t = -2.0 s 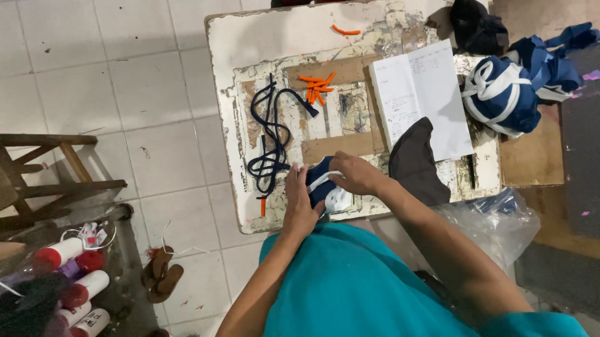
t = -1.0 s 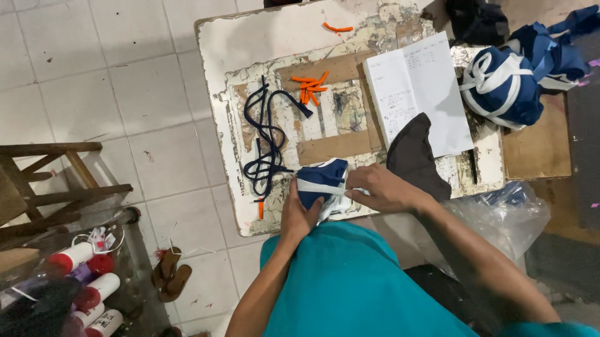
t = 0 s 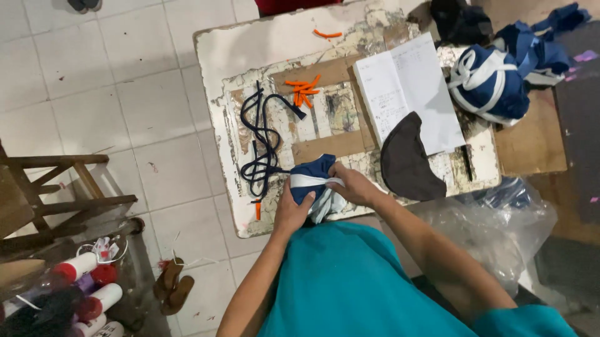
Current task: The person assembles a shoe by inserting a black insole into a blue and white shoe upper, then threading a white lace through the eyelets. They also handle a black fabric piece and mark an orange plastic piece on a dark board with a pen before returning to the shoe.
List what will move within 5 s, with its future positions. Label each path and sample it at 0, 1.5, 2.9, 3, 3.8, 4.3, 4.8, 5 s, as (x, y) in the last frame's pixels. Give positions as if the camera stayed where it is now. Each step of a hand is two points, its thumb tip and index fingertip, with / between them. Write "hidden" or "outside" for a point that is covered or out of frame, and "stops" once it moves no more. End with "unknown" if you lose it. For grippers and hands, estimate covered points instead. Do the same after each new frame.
blue and white fabric bundle: (314, 185) (319, 175) (313, 175) (314, 174) stops
white fabric strip: (316, 181) (325, 182) (321, 151) (324, 151) (322, 148) (324, 162) stops
left hand: (313, 191)/(289, 176) (322, 173)/(327, 182) (309, 194)/(314, 162) (310, 194)/(315, 161) (313, 174)/(317, 164) (320, 181)/(314, 184) (320, 188)/(312, 190) (319, 186)/(315, 184)
right hand: (329, 187)/(330, 176) (330, 194)/(332, 188) (326, 160)/(328, 165) (327, 163)/(330, 162) (323, 179)/(322, 174) (322, 175)/(327, 179) stops

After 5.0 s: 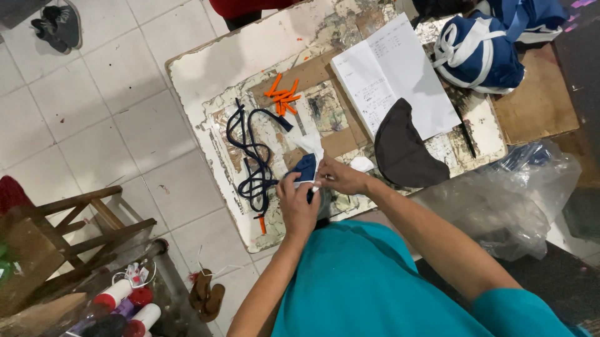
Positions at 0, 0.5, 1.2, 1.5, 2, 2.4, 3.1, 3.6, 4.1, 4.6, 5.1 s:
blue and white fabric bundle: (307, 179) (305, 180) (310, 187) (310, 187) (310, 187) (313, 182) (310, 184) (308, 188) (308, 196) (306, 186) (304, 188)
white fabric strip: (316, 173) (315, 186) (299, 185) (296, 187) (297, 188) (304, 177) (309, 167) (298, 189) (268, 182) (300, 187) (283, 184)
left hand: (315, 193)/(311, 192) (315, 196)/(314, 200) (271, 189)/(272, 197) (265, 200)/(263, 204) (266, 199)/(267, 209) (307, 191)/(296, 184) (311, 182)/(314, 178) (303, 187)/(302, 192) (311, 175)/(308, 193) (307, 183)/(314, 184) (307, 187)/(303, 203)
right hand: (314, 185)/(321, 185) (316, 183)/(319, 181) (321, 179)/(325, 174) (324, 175)/(331, 173) (326, 180)/(333, 173) (325, 176)/(331, 171) (325, 177)/(330, 174) (320, 174)/(302, 173) (281, 163)/(273, 159) (324, 198)/(325, 197) (312, 192)/(312, 184)

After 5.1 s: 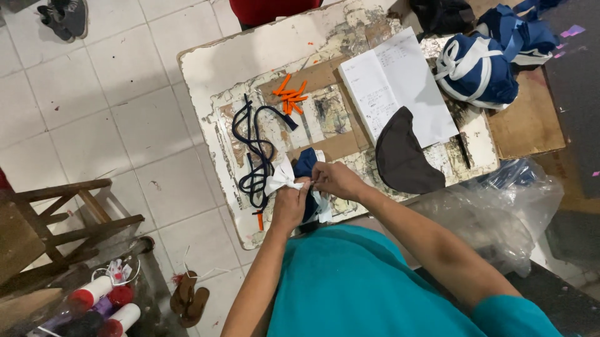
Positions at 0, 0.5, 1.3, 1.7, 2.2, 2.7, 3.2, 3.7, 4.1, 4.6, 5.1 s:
blue and white fabric bundle: (307, 184) (309, 185) (312, 185) (314, 183) (309, 184) (311, 183) (360, 196) (451, 239) (562, 284) outside outside
white fabric strip: (287, 180) (287, 181) (294, 181) (297, 180) (291, 185) (292, 183) (341, 195) (433, 222) (546, 266) outside outside
left hand: (311, 183)/(305, 200) (312, 182)/(309, 193) (303, 193)/(303, 203) (302, 197)/(303, 201) (296, 193)/(303, 205) (306, 192)/(290, 182) (360, 243)/(342, 194) (451, 245)/(444, 239) (577, 291)/(561, 290) outside outside
right hand: (314, 190)/(315, 182) (315, 187)/(313, 181) (313, 181)/(309, 179) (317, 185)/(313, 181) (318, 169)/(316, 163) (322, 171)/(334, 156) (369, 189)/(364, 170) (438, 231)/(424, 218) (546, 274)/(520, 256) outside/(576, 260) outside

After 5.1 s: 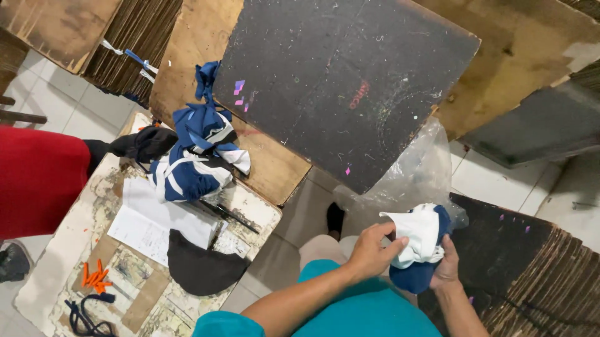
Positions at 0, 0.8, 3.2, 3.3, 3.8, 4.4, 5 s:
blue and white fabric bundle: (419, 246) (450, 293) hidden hidden hidden hidden hidden
white fabric strip: (415, 234) (447, 286) hidden hidden hidden hidden hidden
stack of black fabric pieces: (202, 268) (202, 268) (202, 268) (202, 268) (203, 258) outside (152, 324)
clear plastic bag of fabric: (412, 183) (412, 183) (371, 192) (353, 202) stops
left hand: (405, 239)/(395, 244) (386, 223)/(380, 215) outside/(237, 327) outside/(213, 331) outside outside/(158, 331) outside/(159, 326)
right hand: (443, 236)/(417, 221) (444, 240)/(441, 231) (384, 235)/(387, 225) (355, 225)/(358, 218) (221, 262)/(229, 231) (132, 329)/(144, 311) (175, 305)/(185, 280)

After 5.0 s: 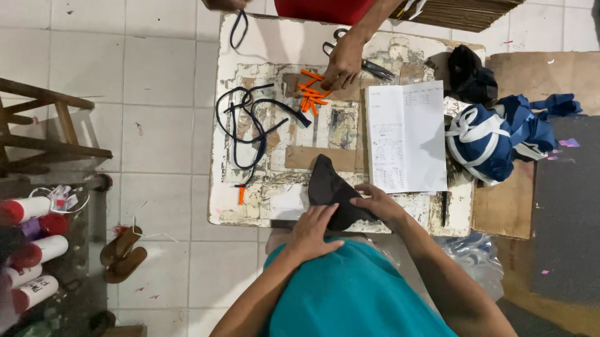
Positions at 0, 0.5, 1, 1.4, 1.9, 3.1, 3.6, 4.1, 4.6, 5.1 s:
stack of black fabric pieces: (335, 196) (325, 188) (359, 209) (375, 213) (431, 233) (317, 194) (309, 188) stops
navy cord with orange tip: (259, 136) (259, 136) (259, 140) (275, 146) hidden (275, 200) (272, 196) (340, 205) (326, 210) (318, 210)
left hand: (341, 246)/(339, 204) (320, 186)/(308, 185) (253, 196)/(237, 185) (289, 179)/(290, 172) (473, 252)/(499, 250) (251, 212)/(253, 203) (250, 207)/(251, 205) (333, 215)/(338, 208) (314, 199)/(321, 207) (310, 205)/(313, 212)
right hand: (349, 200)/(355, 187) (325, 194)/(343, 190) (359, 211)/(361, 200) (379, 214)/(378, 200) (431, 224)/(426, 211) (334, 176)/(334, 177) (350, 187)/(344, 183) (319, 197)/(320, 202) (312, 201)/(312, 207) (323, 191)/(317, 191)

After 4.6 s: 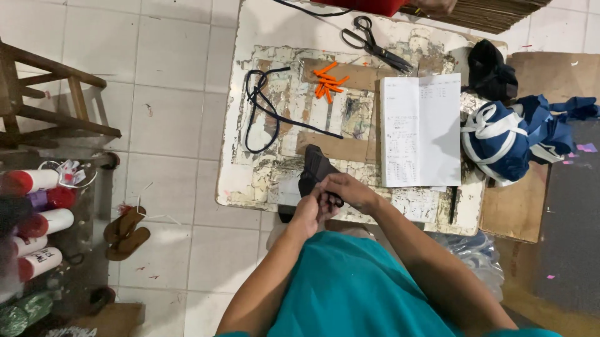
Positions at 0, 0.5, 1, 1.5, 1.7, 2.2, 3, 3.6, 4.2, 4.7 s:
navy cord with orange tip: (333, 198) (327, 198) (315, 185) (317, 180) (317, 180) (317, 184) (315, 180) (312, 180) (329, 178) (331, 179)
left hand: (322, 187)/(329, 195) (318, 193)/(320, 199) (312, 176)/(317, 181) (314, 189)/(315, 182) (315, 189)/(315, 181) (317, 191)/(312, 196) (284, 163)/(286, 165) (290, 161)/(296, 171) (323, 186)/(316, 185) (328, 182)/(325, 186)
right hand: (321, 187)/(321, 193) (332, 179)/(326, 178) (321, 190)/(320, 189) (324, 180)/(323, 179) (323, 181)/(321, 182) (320, 185)/(320, 183) (342, 174)/(346, 177) (324, 189)/(340, 183) stops

